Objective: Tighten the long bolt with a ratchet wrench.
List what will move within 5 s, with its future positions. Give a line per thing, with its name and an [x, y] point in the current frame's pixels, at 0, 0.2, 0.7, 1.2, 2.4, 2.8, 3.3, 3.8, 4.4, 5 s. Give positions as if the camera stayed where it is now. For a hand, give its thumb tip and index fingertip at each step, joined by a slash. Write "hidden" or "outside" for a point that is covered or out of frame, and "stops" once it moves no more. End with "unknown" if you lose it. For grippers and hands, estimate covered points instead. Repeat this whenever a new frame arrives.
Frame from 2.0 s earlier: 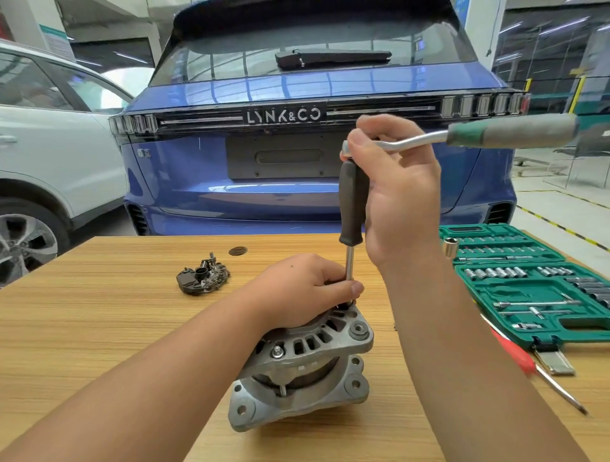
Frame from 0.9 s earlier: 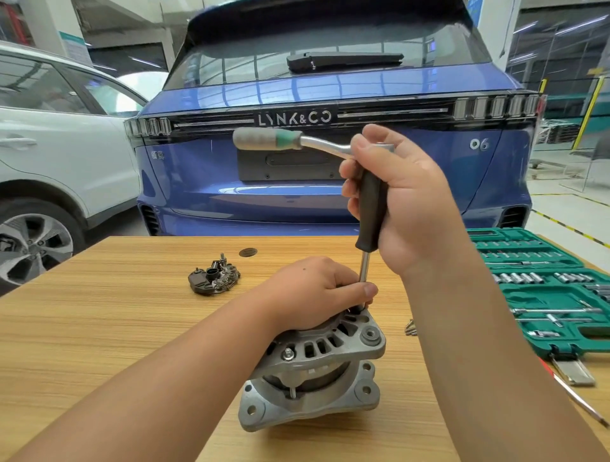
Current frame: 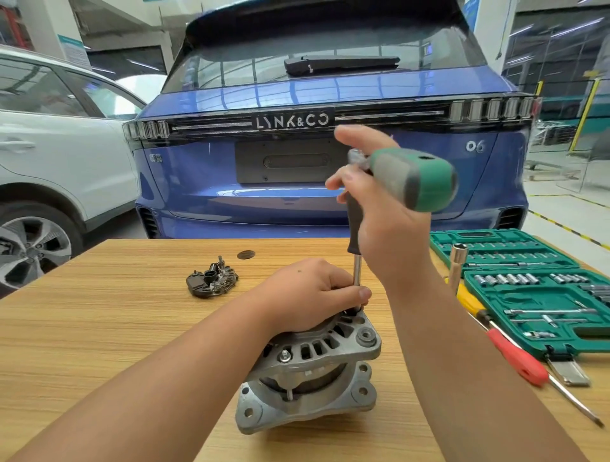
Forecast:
green-handled ratchet wrench with black extension driver: [364, 163] [365, 160] [359, 158] [352, 158] [361, 160] [364, 159] [378, 163] [351, 161] [356, 159] [370, 157]
left hand: [366, 288]/[350, 310] [366, 287]/[351, 309] [369, 291]/[338, 311] [368, 292]/[343, 308] [366, 292]/[335, 312] [368, 293]/[329, 308] [369, 283]/[357, 309] [369, 283]/[352, 310] [368, 290]/[333, 308] [366, 291]/[336, 308]
right hand: [349, 171]/[338, 138] [381, 145]/[338, 130] [334, 153]/[360, 139] [365, 139]/[336, 155] [363, 150]/[344, 140] [370, 137]/[335, 144] [347, 162]/[341, 146] [350, 147]/[354, 137] [371, 144]/[324, 161] [348, 157]/[376, 145]

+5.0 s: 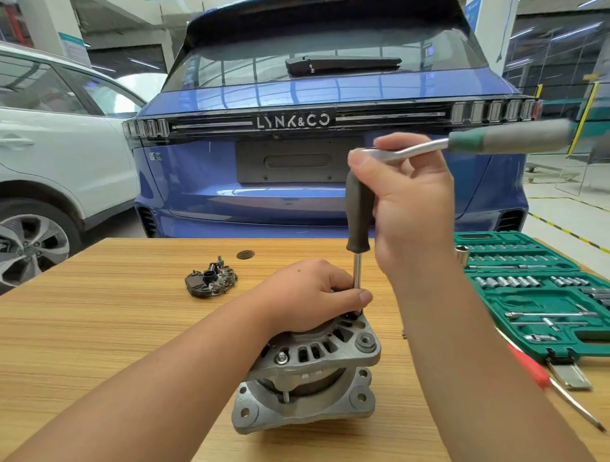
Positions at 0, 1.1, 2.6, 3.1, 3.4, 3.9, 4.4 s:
green-handled ratchet wrench with black extension driver: [374, 157] [363, 162] [346, 159] [346, 164] [350, 166] [357, 166] [366, 165]
right hand: [352, 157]/[380, 146] [333, 155]/[363, 142] [356, 146]/[352, 141] [349, 149]/[343, 153] [369, 151]/[325, 172] [368, 159]/[341, 152] [338, 170]/[340, 147]

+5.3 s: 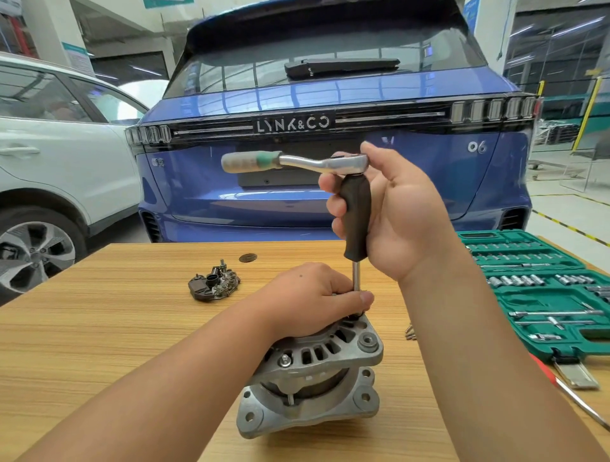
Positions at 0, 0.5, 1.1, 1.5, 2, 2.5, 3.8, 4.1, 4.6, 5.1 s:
green-handled ratchet wrench with black extension driver: [346, 165] [376, 160] [361, 175] [340, 166] [359, 164] [361, 170] [349, 166] [362, 166] stops
right hand: [355, 150]/[330, 168] [351, 162]/[378, 150] [362, 156]/[339, 137] [341, 151]/[343, 155] [357, 159]/[380, 147] [379, 156]/[337, 136] [363, 153]/[318, 171] [363, 161]/[373, 147] [347, 178]/[327, 144] [351, 157]/[343, 142]

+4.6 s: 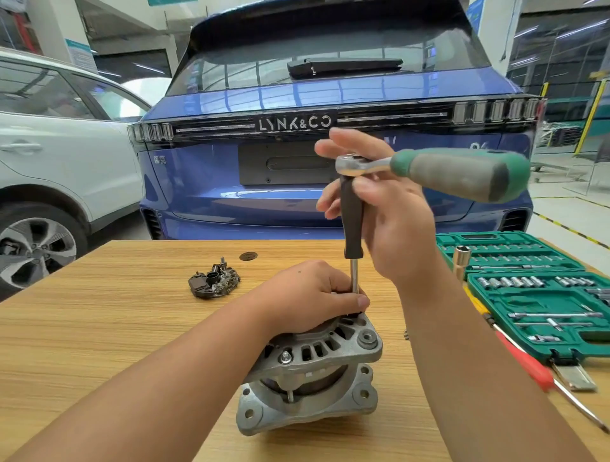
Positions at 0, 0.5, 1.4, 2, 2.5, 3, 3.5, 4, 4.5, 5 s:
green-handled ratchet wrench with black extension driver: [358, 166] [360, 168] [354, 164] [374, 169] [362, 164] [356, 166] [352, 183] [363, 164] [364, 164] [386, 165]
left hand: [365, 298]/[352, 311] [366, 298]/[354, 310] [366, 300]/[357, 308] [367, 299]/[356, 310] [369, 299]/[360, 311] [367, 299]/[367, 307] [366, 300]/[362, 307] [368, 299]/[358, 316] [370, 291]/[353, 315] [367, 293]/[343, 311]
right hand: [347, 177]/[327, 143] [351, 156]/[344, 141] [356, 170]/[376, 160] [399, 153]/[341, 136] [336, 159]/[358, 145] [368, 158]/[341, 157] [346, 182]/[319, 152] [333, 166]/[352, 152] [373, 150]/[335, 162] [349, 164]/[353, 169]

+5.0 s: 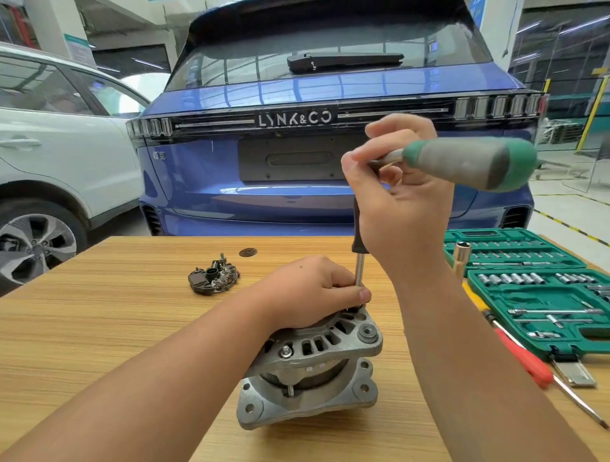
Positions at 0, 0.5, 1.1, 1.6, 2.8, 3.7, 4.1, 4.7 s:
green-handled ratchet wrench with black extension driver: [386, 159] [375, 157] [371, 171] [368, 158] [356, 159] [349, 162] [347, 162] [371, 158]
right hand: [349, 158]/[353, 162] [401, 126]/[356, 125] [339, 155]/[334, 142] [382, 126]/[348, 139] [323, 153]/[353, 149] [364, 143]/[315, 171] [359, 151]/[314, 163] [344, 158]/[349, 143]

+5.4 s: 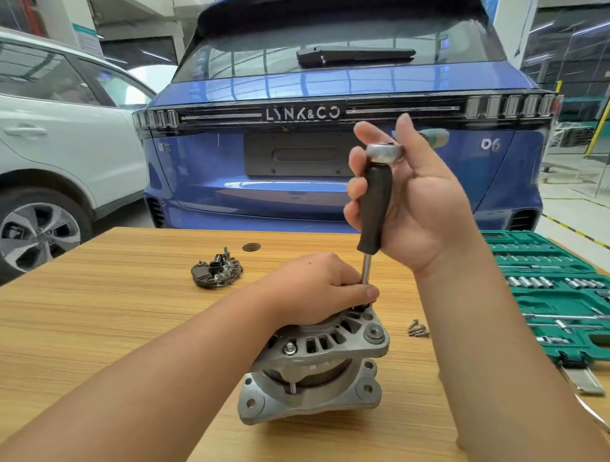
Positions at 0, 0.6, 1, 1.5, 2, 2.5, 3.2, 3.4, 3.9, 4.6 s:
green-handled ratchet wrench with black extension driver: [382, 154] [369, 165] [365, 163] [378, 152] [364, 154] [350, 163] [369, 152] [374, 152] [371, 152] [392, 155]
right hand: [395, 123]/[354, 135] [361, 164]/[352, 125] [370, 148]/[354, 126] [389, 134]/[348, 150] [359, 155]/[375, 142] [335, 166]/[342, 131] [349, 147]/[372, 128] [350, 145]/[377, 134] [382, 142]/[347, 148] [368, 159]/[398, 152]

